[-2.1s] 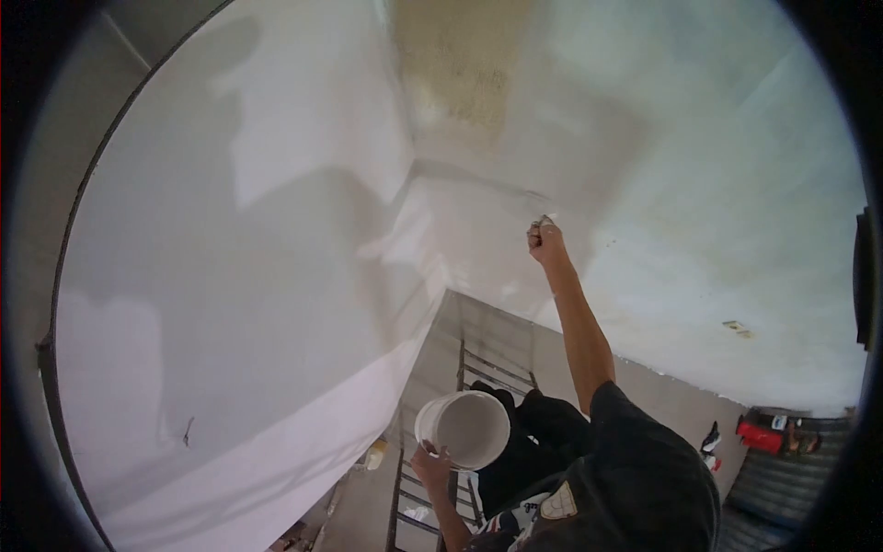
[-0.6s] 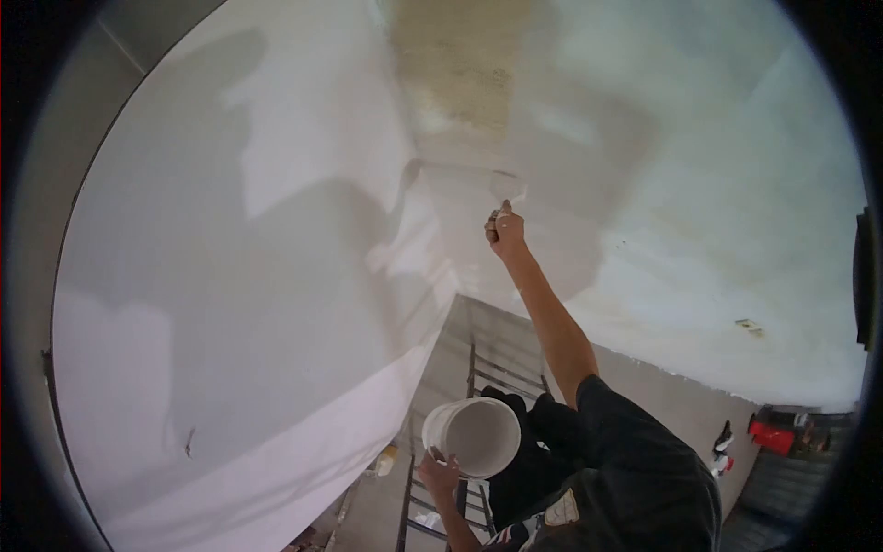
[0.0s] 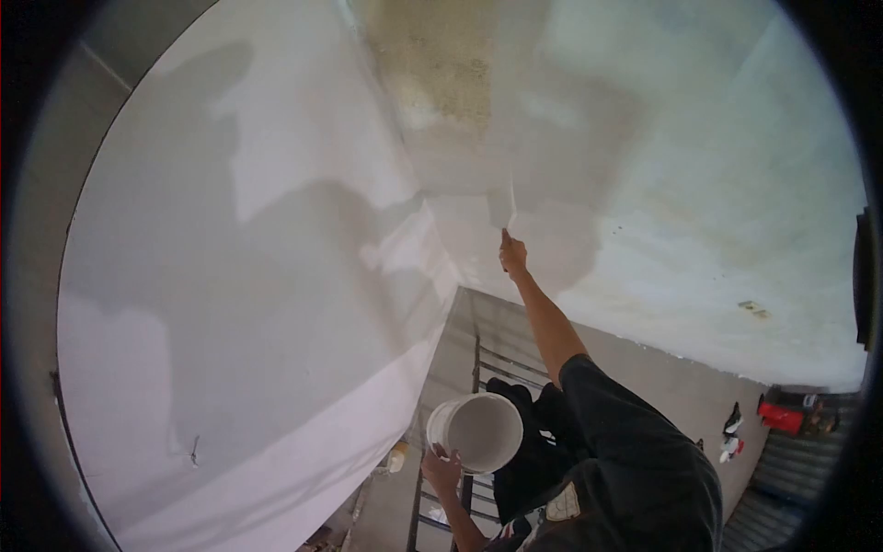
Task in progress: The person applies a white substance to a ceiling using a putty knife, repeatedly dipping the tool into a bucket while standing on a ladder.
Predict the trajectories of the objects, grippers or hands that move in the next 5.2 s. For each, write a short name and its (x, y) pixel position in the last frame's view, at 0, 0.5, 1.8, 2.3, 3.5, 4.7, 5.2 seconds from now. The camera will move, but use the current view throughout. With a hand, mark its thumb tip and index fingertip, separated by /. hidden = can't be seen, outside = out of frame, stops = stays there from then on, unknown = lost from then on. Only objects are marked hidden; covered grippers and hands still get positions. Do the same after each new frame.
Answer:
white plastic bucket: (477, 433) (477, 434) (473, 441) (467, 446) (445, 389) (416, 381) (411, 383)
putty knife: (502, 215) (578, 205) (651, 212) (761, 213) (480, 430) (414, 365) (418, 376)
left hand: (456, 453)/(443, 452) (455, 452)/(441, 453) (444, 461)/(434, 464) (439, 466)/(429, 472) (391, 378)/(370, 371) (368, 353)/(352, 346) (368, 354)/(353, 341)
right hand: (506, 230)/(504, 250) (580, 214)/(572, 231) (653, 221)/(647, 238) (762, 251)/(748, 278) (522, 433)/(535, 423) (441, 379)/(448, 380) (441, 402)/(440, 399)

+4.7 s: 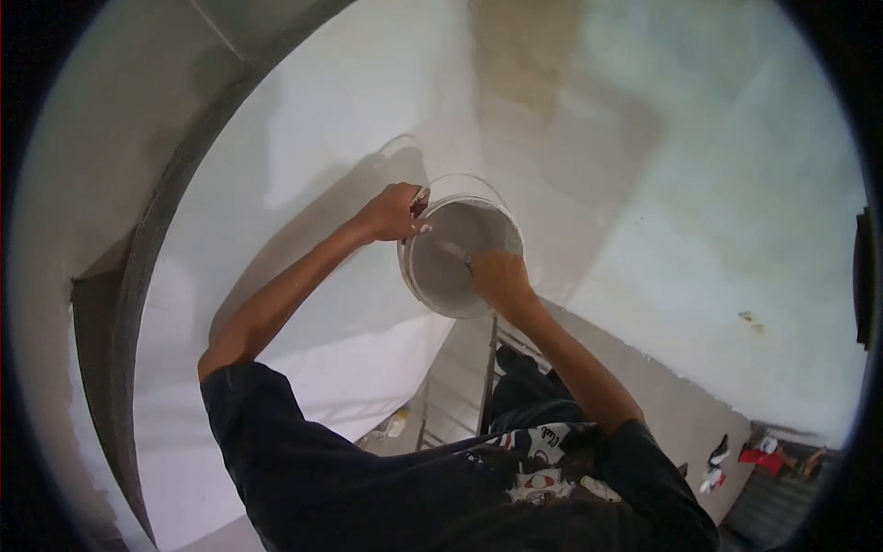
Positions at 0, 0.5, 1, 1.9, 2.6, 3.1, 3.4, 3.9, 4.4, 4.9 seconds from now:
white plastic bucket: (461, 257) (456, 258) (460, 253) (493, 316) (464, 355) (468, 356) (464, 359) (452, 359) stops
putty knife: (457, 254) (458, 264) (501, 261) (562, 164) (569, 74) (556, 102) (541, 160) (558, 117) (556, 110) (539, 151)
left hand: (424, 225)/(413, 214) (424, 225)/(414, 211) (421, 230)/(409, 222) (470, 329)/(458, 334) (445, 371)/(437, 375) (445, 373)/(436, 372) (451, 378)/(447, 385) stops
right hand: (478, 269)/(483, 274) (474, 292)/(474, 291) (544, 304)/(546, 312) (560, 174)/(564, 182) (571, 80)/(567, 91) (553, 121)/(546, 135) (542, 170)/(536, 180) (555, 125)/(549, 136) (552, 132)/(550, 146) (540, 154)/(535, 161)

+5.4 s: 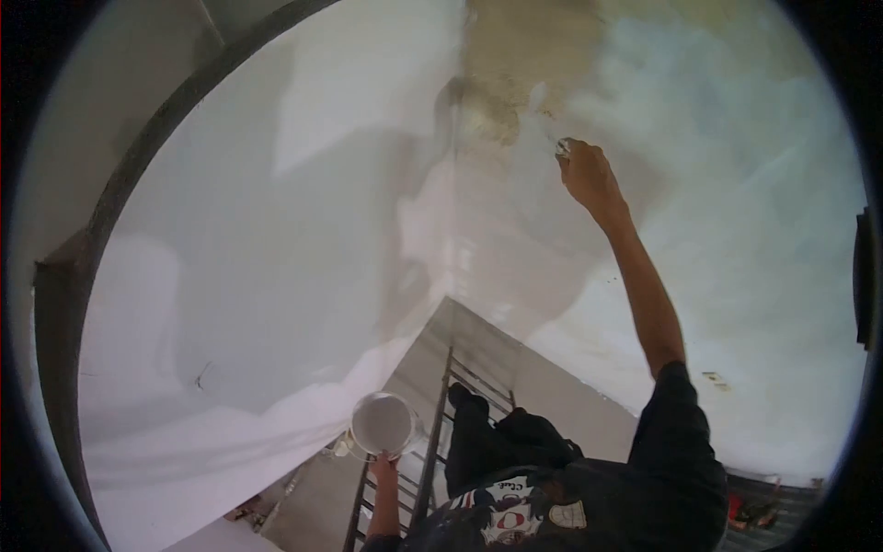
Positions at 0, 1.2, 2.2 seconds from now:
putty knife: (555, 146) (549, 140) (645, 31)
right hand: (565, 157)/(569, 163) (544, 187)/(544, 173) (644, 83)/(643, 80)

